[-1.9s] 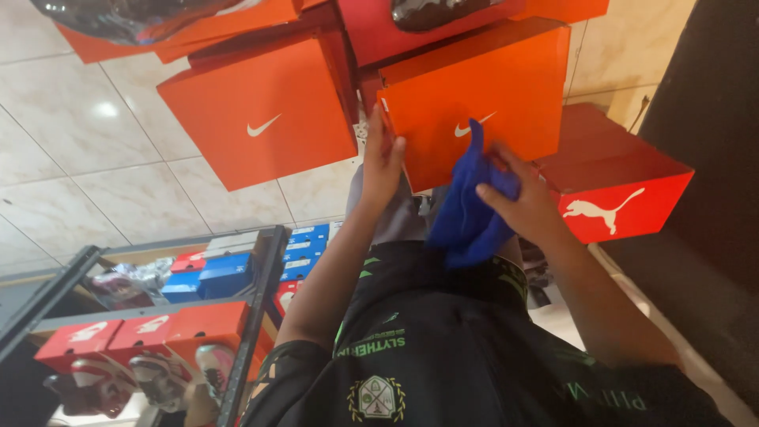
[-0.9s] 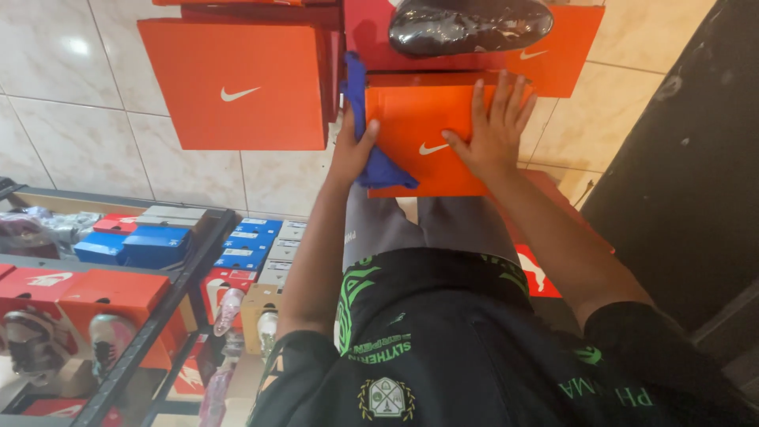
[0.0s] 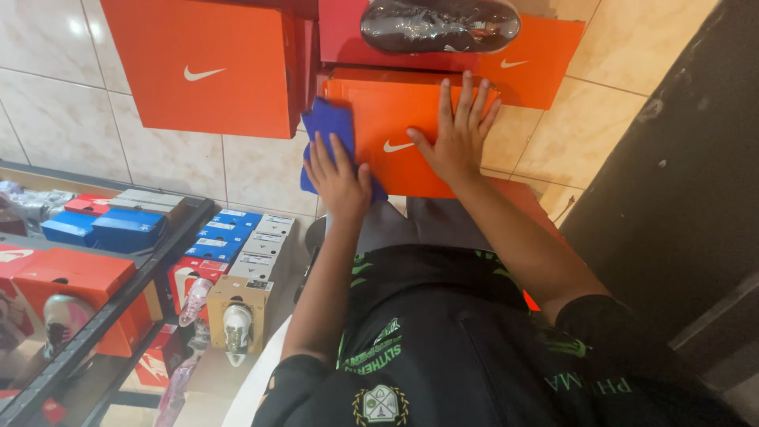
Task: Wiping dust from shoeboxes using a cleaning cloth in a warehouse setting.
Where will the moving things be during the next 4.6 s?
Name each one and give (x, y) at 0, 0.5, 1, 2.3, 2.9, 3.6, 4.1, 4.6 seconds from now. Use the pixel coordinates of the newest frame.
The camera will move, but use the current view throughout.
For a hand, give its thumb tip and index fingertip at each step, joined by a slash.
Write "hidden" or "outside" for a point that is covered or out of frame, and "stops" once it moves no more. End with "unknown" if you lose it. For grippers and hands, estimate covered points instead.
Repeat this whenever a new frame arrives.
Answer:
blue cleaning cloth: (332, 142) (372, 121) (379, 129) (497, 184) outside outside outside outside
orange Nike shoebox: (401, 133) (393, 130) (376, 129) (383, 104) (353, 42) (341, 32) (343, 30) (340, 35)
left hand: (362, 160)/(330, 134) (408, 126)/(394, 89) (303, 115)/(289, 88) (247, 99)/(270, 86) outside outside outside outside
right hand: (407, 128)/(446, 79) (432, 122)/(455, 80) (347, 166)/(333, 133) (503, 116)/(494, 98) (322, 11)/outside outside outside outside

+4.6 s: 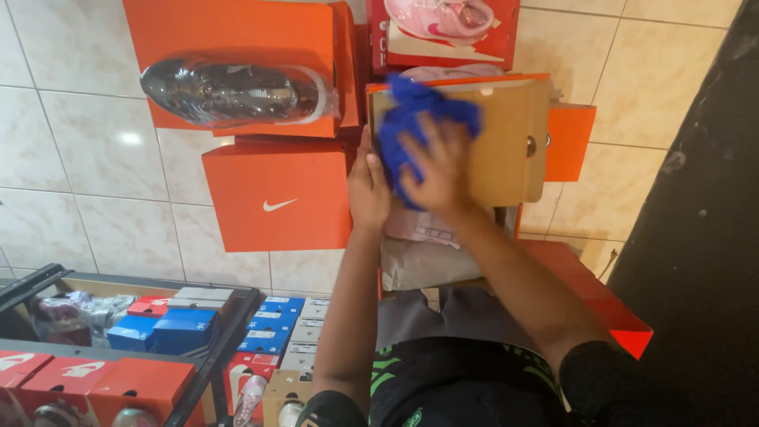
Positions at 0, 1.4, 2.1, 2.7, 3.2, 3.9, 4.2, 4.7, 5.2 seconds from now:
blue cleaning cloth: (421, 133) (408, 140) (435, 202) (591, 315) (523, 314) (357, 285) (389, 283) (581, 186) (591, 154)
orange Nike shoebox: (453, 190) (458, 182) (468, 190) (464, 248) (449, 250) (259, 223) (263, 208) stops
small orange Nike shoebox: (568, 142) (568, 142) (568, 142) (568, 142) (568, 142) (568, 142) (568, 142) (568, 142) (550, 116)
left hand: (367, 151)/(364, 124) (364, 156)/(364, 129) (364, 171)/(370, 137) (392, 260)/(389, 244) (391, 272)/(371, 249) (178, 237)/(174, 218) (174, 234)/(144, 225) (559, 168)/(553, 150) (518, 118)/(480, 111)
right hand: (410, 159)/(408, 131) (407, 169)/(398, 150) (456, 214)/(444, 201) (566, 280)/(538, 271) (503, 283)/(502, 278) (338, 255)/(338, 231) (382, 256)/(367, 242) (604, 177)/(593, 172) (602, 143)/(606, 140)

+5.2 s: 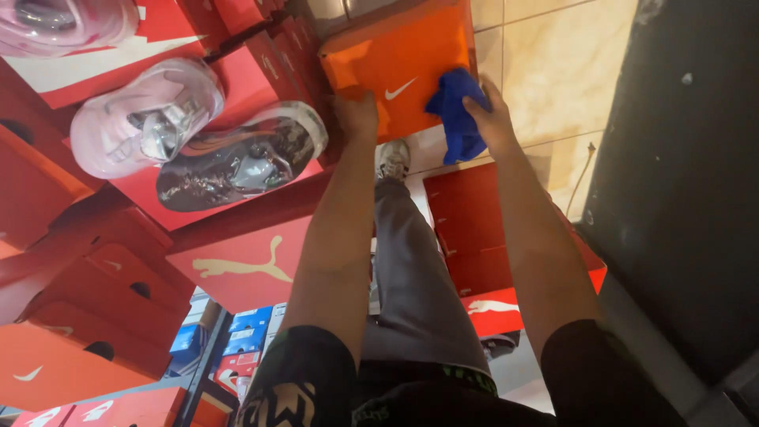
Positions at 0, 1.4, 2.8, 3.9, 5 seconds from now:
blue cleaning cloth: (460, 113) (394, 352) (280, 295) (288, 285) (300, 276)
small orange Nike shoebox: (401, 77) (323, 310) (311, 302) (311, 292) (308, 296)
left hand: (370, 90)/(328, 96) (277, 311)/(234, 297) (259, 298)/(243, 273) (262, 293)/(248, 277) (264, 292)/(246, 269)
right hand: (465, 97)/(476, 85) (379, 348)/(400, 304) (255, 317)/(241, 282) (292, 323)/(259, 300) (268, 283)/(284, 244)

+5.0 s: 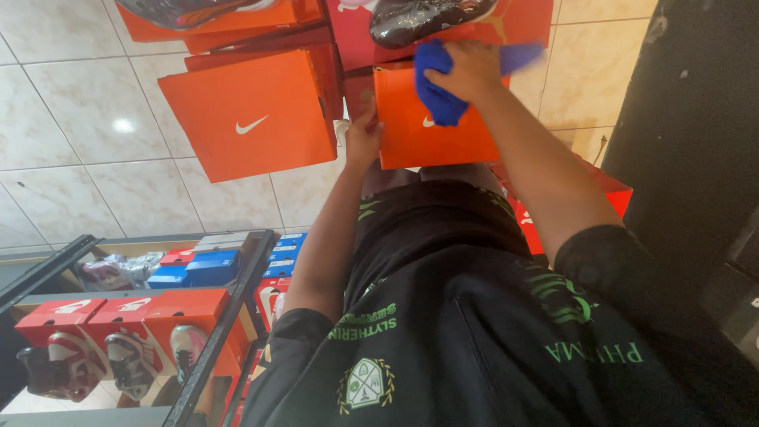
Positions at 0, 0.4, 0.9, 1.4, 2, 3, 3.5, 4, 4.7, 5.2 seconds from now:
blue cleaning cloth: (448, 81) (445, 76) (411, 76) (428, 74) (470, 70) (429, 86) (406, 105) (420, 92) (458, 76) (468, 75)
small orange Nike shoebox: (436, 116) (439, 113) (444, 112) (446, 112) (446, 111) (444, 110) (426, 110) (413, 111) (406, 106) (413, 104)
left hand: (379, 125)/(373, 97) (378, 127)/(372, 93) (382, 127)/(378, 100) (384, 128)/(382, 108) (383, 126)/(380, 98) (385, 119)/(381, 107) (367, 121)/(365, 99) (357, 123)/(354, 96) (350, 115)/(343, 93) (357, 114)/(350, 90)
right hand: (424, 76)/(441, 50) (424, 78)/(423, 53) (394, 81)/(388, 57) (411, 84)/(393, 60) (449, 75)/(438, 51) (404, 130)/(390, 98) (377, 144)/(370, 109) (383, 112)/(394, 71) (455, 60)/(466, 55) (463, 56)/(466, 52)

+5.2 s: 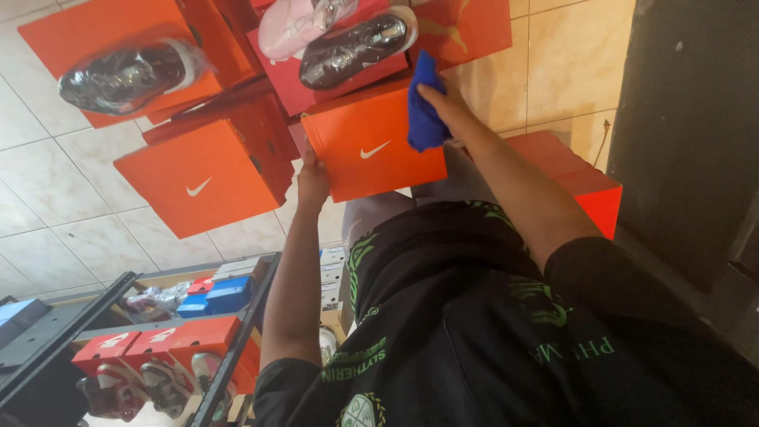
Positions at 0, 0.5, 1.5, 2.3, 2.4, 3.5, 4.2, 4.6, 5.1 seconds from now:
blue cleaning cloth: (425, 104) (449, 157) (327, 143) (330, 148) (332, 161) (340, 181) (344, 183) (419, 203) (401, 112)
small orange Nike shoebox: (375, 142) (384, 150) (397, 147) (404, 145) (402, 143) (377, 148) (377, 150) (373, 153) (390, 127)
left hand: (320, 161)/(311, 138) (328, 160)/(321, 139) (337, 125)/(321, 107) (340, 129)/(328, 122) (338, 148)/(330, 142) (325, 185)/(321, 175) (331, 188)/(334, 180) (398, 204)/(406, 198) (426, 148)/(396, 91)
right hand: (414, 90)/(421, 81) (440, 143)/(454, 136) (384, 159)/(413, 95) (395, 163)/(416, 96) (396, 163)/(417, 95) (379, 151)/(378, 108) (380, 148)/(380, 107) (376, 148)/(379, 103) (496, 58)/(447, 48)

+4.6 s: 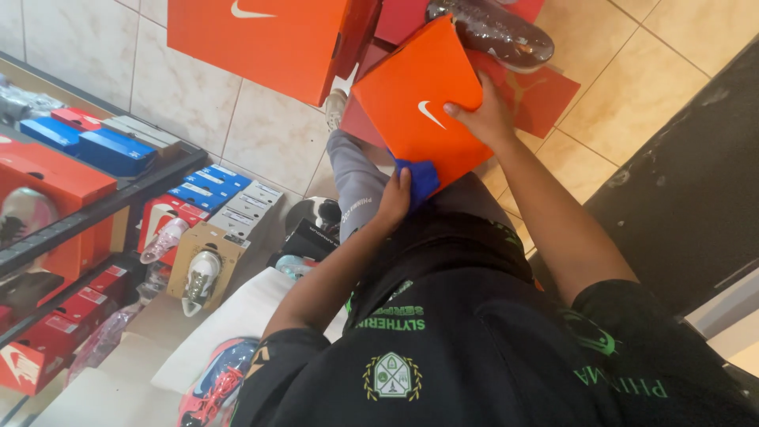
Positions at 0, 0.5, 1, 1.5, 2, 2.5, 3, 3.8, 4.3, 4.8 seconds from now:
blue cleaning cloth: (417, 180) (529, 85) outside outside (549, 47) (540, 86) (558, 45) outside (369, 172) (331, 131)
small orange Nike shoebox: (427, 107) (497, 91) (511, 86) (507, 83) (494, 84) (501, 81) (499, 78) (496, 71) (480, 84) (450, 104)
left hand: (404, 167)/(407, 169) (520, 130)/(537, 65) (557, 11)/outside outside (577, 66)/(597, 27) (566, 108)/(591, 75) (593, 89)/(626, 61) outside (397, 163)/(382, 163) (382, 121)/(356, 81)
right hand: (447, 102)/(475, 70) (620, 111)/(580, 74) (597, 107)/(599, 81) (591, 110)/(577, 120) (592, 105)/(586, 93) (632, 93)/(595, 70) (635, 79)/(603, 48) (602, 66)/(593, 41) (520, 157)/(548, 109) (486, 164)/(506, 136)

